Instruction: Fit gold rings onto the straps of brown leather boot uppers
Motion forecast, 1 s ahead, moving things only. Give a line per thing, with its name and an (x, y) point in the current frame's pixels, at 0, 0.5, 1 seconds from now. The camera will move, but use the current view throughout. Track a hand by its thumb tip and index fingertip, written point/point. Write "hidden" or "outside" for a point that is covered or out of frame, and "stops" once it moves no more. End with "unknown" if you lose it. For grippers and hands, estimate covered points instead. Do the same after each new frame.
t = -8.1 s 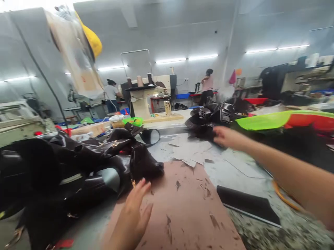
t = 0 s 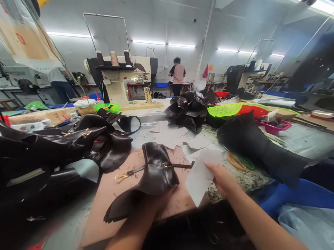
white stiffener sheet: (201, 175) (193, 190) hidden
right hand: (201, 157)/(196, 157) (203, 191)/(198, 187) unknown

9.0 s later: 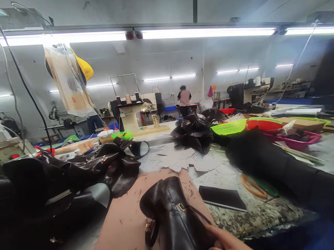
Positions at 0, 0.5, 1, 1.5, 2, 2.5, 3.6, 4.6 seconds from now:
brown leather boot upper with strap: hidden (170, 217) (173, 225) (166, 228) (169, 236) (167, 236) (175, 233) (175, 238)
gold ring clasp: hidden hidden outside (172, 239) (166, 242) (180, 248) (175, 224) (180, 234)

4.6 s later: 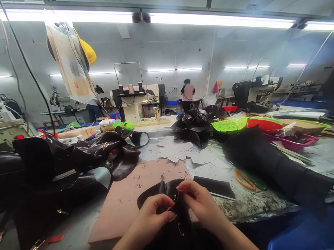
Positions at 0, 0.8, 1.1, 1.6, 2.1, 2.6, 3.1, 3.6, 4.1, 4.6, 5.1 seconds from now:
brown leather boot upper with strap: (168, 212) (173, 208) (173, 205) (177, 208) (175, 198) (174, 200) (173, 199) (174, 202) (173, 205) (178, 207) (175, 208)
gold ring clasp: (172, 210) (174, 212) (176, 215) (179, 215) (182, 218) (181, 219) (179, 215) (179, 215) (177, 216) stops
left hand: (177, 215)/(174, 211) (180, 212)/(176, 206) (184, 217)/(181, 211) (179, 220)/(186, 216) (181, 222)/(184, 222) (180, 224)/(183, 221) (179, 221)/(184, 218) (180, 218)/(178, 215) (178, 217)/(181, 214) (178, 228)/(179, 216) (173, 226)/(178, 216)
right hand: (182, 195)/(179, 193) (188, 230)/(189, 238) (191, 219)/(189, 223) (193, 204)/(196, 201) (194, 206)/(189, 215) (199, 222)/(191, 219) (189, 208)/(187, 207) (187, 213)/(185, 218) (186, 220)/(182, 214) (192, 228)/(191, 226) (186, 230)/(186, 220)

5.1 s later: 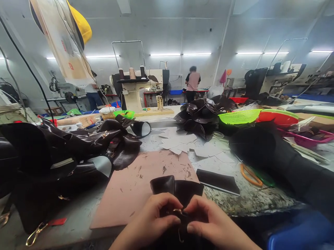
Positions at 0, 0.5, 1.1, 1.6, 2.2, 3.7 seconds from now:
brown leather boot upper with strap: (177, 203) (177, 207) (176, 209) (176, 209) (176, 208) (176, 204)
gold ring clasp: (177, 212) (178, 216) (176, 216) (175, 219) (180, 217) (177, 206)
left hand: (175, 222)/(180, 212) (182, 225)/(183, 218) (181, 227)/(180, 218) (178, 232)/(178, 221) (173, 217)/(182, 225) (184, 229)/(191, 218)
right hand: (189, 228)/(189, 217) (194, 215)/(190, 223) (187, 224)/(184, 222) (189, 234)/(180, 220) (185, 214)/(189, 222) (191, 224)/(186, 214)

